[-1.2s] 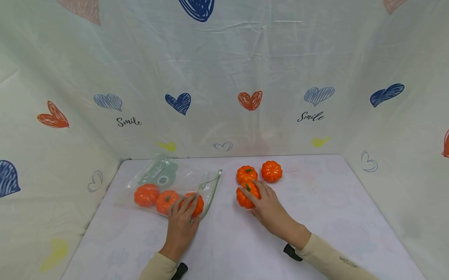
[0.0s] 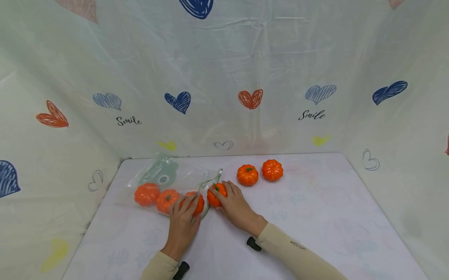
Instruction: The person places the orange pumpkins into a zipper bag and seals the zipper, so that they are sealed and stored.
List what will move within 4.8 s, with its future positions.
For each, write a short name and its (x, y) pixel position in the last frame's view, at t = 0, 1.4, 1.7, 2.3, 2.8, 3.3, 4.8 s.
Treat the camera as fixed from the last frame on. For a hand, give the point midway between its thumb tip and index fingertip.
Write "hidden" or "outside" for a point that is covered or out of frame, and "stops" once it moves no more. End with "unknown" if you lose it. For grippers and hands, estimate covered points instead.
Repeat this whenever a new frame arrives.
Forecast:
small orange pumpkin: (217, 195) (209, 192) (209, 190) (209, 190) (210, 189) (206, 183) (204, 181)
right hand: (211, 201) (201, 198) (201, 196) (202, 195) (213, 190) (211, 187) (269, 171)

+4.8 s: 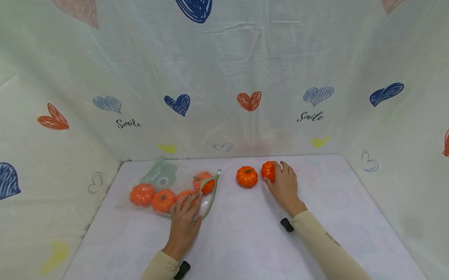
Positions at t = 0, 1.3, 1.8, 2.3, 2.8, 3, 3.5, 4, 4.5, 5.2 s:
small orange pumpkin: (271, 172) (274, 170) (260, 175) (233, 189) (218, 194) (215, 194) (210, 191) (210, 190) (210, 189) (206, 183)
right hand: (268, 172) (275, 172) (259, 178) (232, 193) (216, 198) (213, 198) (208, 193) (206, 192) (210, 194) (208, 189)

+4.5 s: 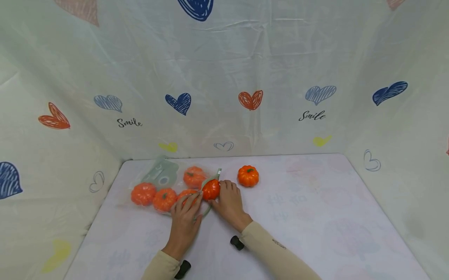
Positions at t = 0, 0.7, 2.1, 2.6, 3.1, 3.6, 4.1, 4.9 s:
small orange pumpkin: (211, 189) (208, 183) (203, 180) stops
small orange pumpkin: (248, 176) (248, 176) (248, 177) (239, 184) (225, 194) (218, 196) (214, 190) (211, 189)
right hand: (212, 193) (210, 188) (248, 178) (239, 187) (225, 197) (217, 199) (212, 193) (206, 192)

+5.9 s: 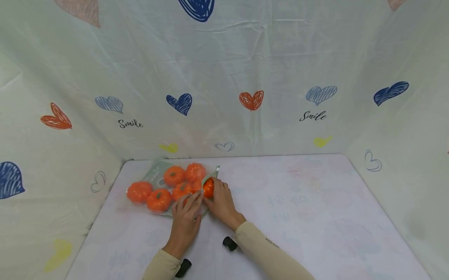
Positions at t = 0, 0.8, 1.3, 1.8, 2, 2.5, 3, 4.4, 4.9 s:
small orange pumpkin: (208, 188) (207, 190) (202, 192) (203, 192) (203, 191) (202, 189) (202, 188) (200, 184) (197, 182)

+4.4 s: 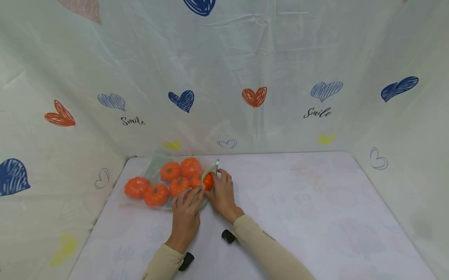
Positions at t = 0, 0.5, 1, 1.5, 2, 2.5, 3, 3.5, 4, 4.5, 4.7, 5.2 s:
left hand: (195, 200) (195, 203) (200, 205) (200, 186) (205, 168) (211, 164) (214, 165) (216, 166) (215, 164) (213, 165) (213, 165) (211, 162)
right hand: (204, 184) (204, 185) (207, 185) (215, 180) (220, 173) (220, 170) (220, 169) (219, 168) (216, 168) (214, 168) (214, 169) (212, 177)

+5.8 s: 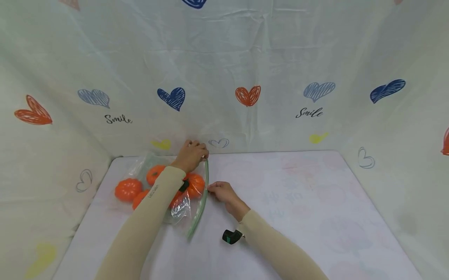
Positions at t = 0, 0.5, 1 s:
right hand: (204, 192) (203, 207) (202, 221)

